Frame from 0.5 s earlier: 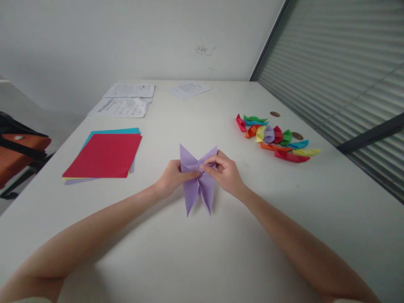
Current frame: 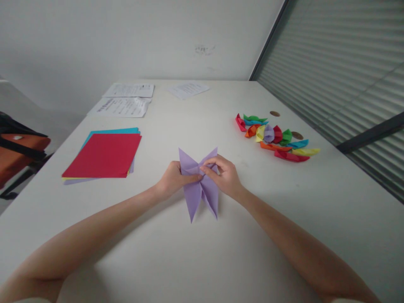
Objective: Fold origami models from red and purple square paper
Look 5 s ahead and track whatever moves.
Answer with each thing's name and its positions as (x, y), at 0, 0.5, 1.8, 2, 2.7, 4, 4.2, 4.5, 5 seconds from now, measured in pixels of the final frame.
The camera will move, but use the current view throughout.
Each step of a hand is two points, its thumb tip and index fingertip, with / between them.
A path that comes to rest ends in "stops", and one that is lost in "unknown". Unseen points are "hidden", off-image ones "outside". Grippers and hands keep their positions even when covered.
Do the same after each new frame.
purple origami paper: (201, 182) (201, 184) (202, 183) (202, 184) (200, 183) (201, 177) stops
left hand: (205, 177)/(202, 172) (206, 177)/(204, 172) (204, 177)/(203, 174) (204, 181)/(204, 173) (203, 176)/(200, 171) (199, 165)/(201, 169) (199, 162)/(201, 167) (196, 159)/(197, 169) (199, 165)/(200, 171)
right hand: (201, 167)/(203, 168) (202, 168)/(204, 169) (201, 166)/(204, 167) (200, 166)/(204, 167) (198, 169)/(204, 158) (200, 167)/(202, 167) stops

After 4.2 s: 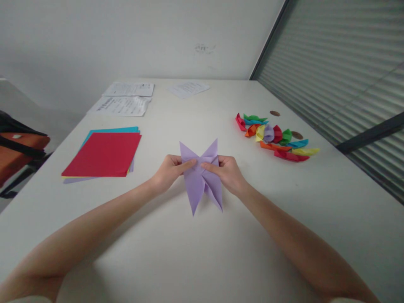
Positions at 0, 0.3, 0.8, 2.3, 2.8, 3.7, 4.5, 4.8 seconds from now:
left hand: (199, 161)/(201, 166) (196, 158)/(197, 168) (199, 163)/(200, 170) (197, 186)/(201, 183) (196, 187)/(198, 185) (194, 186)/(198, 184) (193, 185)/(200, 180) (189, 182)/(200, 180)
right hand: (201, 165)/(202, 165) (203, 164)/(204, 163) (202, 164)/(202, 165) (205, 167)/(209, 168) (203, 169)/(210, 166) (213, 179)/(200, 180) (224, 171)/(208, 170) (224, 171)/(207, 168)

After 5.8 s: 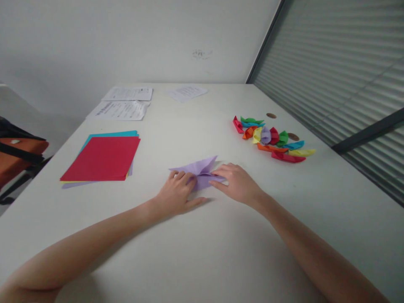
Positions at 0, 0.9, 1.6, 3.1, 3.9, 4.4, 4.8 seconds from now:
purple origami paper: (199, 175) (204, 189) (202, 193) (202, 191) (203, 188) (203, 191) (203, 192)
left hand: (206, 201)/(198, 184) (200, 184)/(196, 163) (200, 195)/(205, 188) (206, 191)/(204, 185) (207, 184)/(205, 183) (208, 185)/(205, 184) (206, 182)/(205, 186)
right hand: (209, 182)/(209, 176) (205, 185)/(211, 186) (202, 191)/(209, 190) (201, 183)/(207, 182) (204, 177)/(208, 176) (205, 178)/(207, 175) (206, 177)/(210, 173)

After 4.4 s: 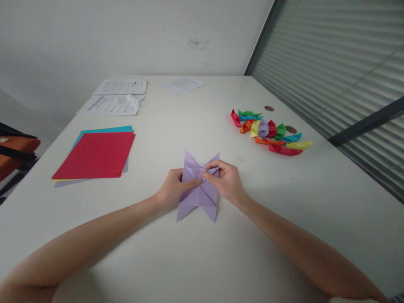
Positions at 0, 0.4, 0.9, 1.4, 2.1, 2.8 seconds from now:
right hand: (202, 173)/(204, 170) (203, 172)/(207, 167) (203, 172)/(207, 167) (201, 173)/(207, 164) (198, 174)/(199, 173) (196, 179)/(197, 177)

